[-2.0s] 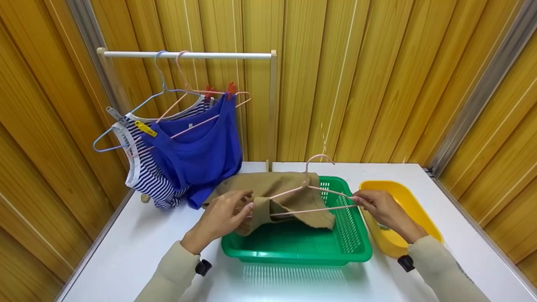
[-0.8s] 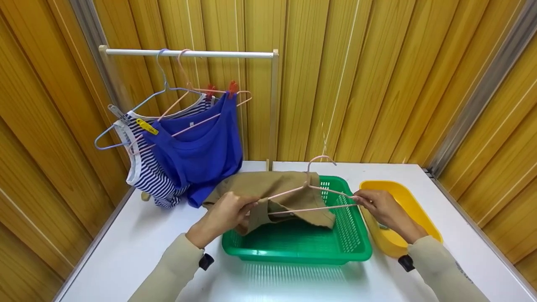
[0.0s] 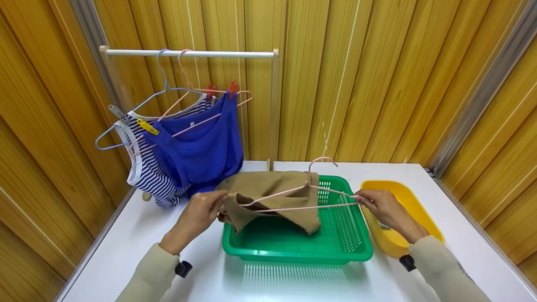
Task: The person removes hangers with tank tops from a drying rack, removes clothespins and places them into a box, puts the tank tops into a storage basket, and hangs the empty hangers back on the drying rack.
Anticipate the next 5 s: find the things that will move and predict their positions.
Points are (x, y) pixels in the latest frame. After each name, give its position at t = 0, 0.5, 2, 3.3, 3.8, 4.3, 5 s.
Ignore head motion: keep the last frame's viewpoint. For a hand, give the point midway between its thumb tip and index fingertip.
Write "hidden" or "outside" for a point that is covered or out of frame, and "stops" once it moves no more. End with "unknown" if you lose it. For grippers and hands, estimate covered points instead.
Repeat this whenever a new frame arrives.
pink wire hanger: (305, 195) (304, 195) (306, 196) (297, 171) (283, 162) (270, 154) (236, 132)
left hand: (233, 200) (217, 212) (250, 206) (238, 200) (226, 196) (214, 190) (183, 179)
right hand: (359, 202) (359, 202) (361, 201) (368, 187) (358, 207) (358, 211) (358, 212)

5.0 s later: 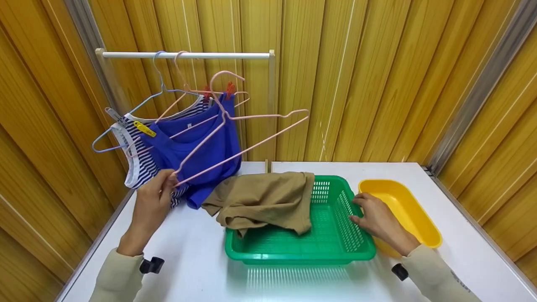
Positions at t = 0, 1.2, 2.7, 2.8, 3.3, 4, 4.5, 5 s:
pink wire hanger: (232, 133) (201, 106) (222, 111) stops
left hand: (180, 180) (159, 154) (181, 140) (180, 139) (211, 169) (236, 219) (250, 206) (268, 216)

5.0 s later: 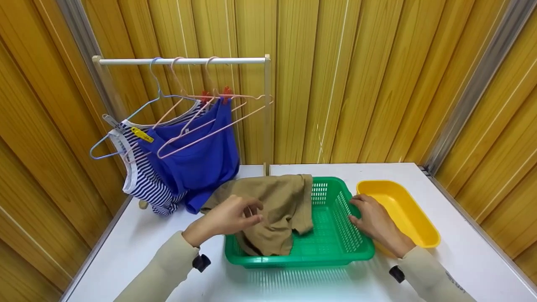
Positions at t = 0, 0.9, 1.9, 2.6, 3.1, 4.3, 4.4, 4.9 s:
left hand: (266, 218) (238, 201) (237, 191) (271, 206) (257, 191) (244, 199) (242, 196) (244, 175)

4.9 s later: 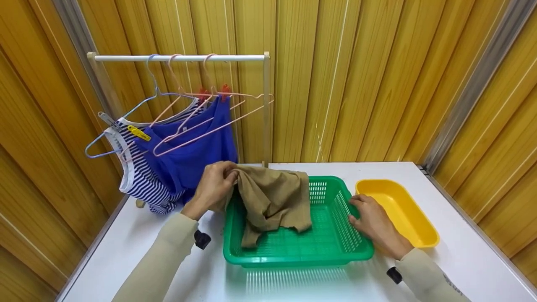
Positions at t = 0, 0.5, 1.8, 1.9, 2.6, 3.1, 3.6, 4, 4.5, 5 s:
khaki tank top: (267, 200) (273, 202) (268, 208) (268, 208) (267, 207) (277, 208) (279, 220) stops
left hand: (242, 174) (271, 199) (240, 205) (239, 204) (239, 187) (273, 185) (280, 214) (271, 195) (227, 152) (160, 134)

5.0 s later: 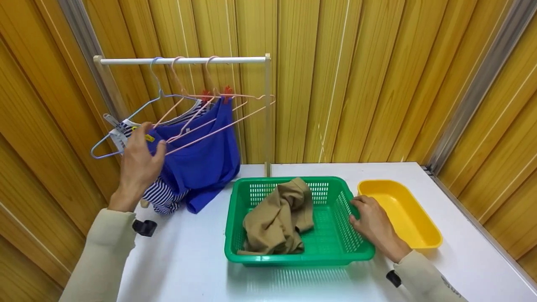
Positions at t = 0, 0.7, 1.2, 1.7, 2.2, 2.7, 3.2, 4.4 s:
blue tank top pegged to a pink hanger: (199, 157) (199, 157) (202, 157) (202, 156) (196, 151) (187, 147) (184, 155) (190, 172)
left hand: (162, 136) (144, 145) (156, 148) (160, 149) (152, 147) (141, 146) (130, 157) (141, 175)

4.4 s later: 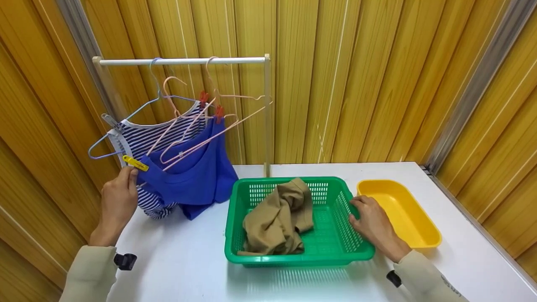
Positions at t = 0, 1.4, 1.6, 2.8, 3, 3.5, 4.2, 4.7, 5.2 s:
blue tank top pegged to a pink hanger: (190, 172) (189, 187) (191, 190) (195, 196) (198, 196) (204, 197) (211, 199) (211, 193) (219, 185)
left hand: (141, 176) (139, 203) (140, 207) (141, 220) (144, 220) (146, 223) (153, 228) (158, 217) (168, 205)

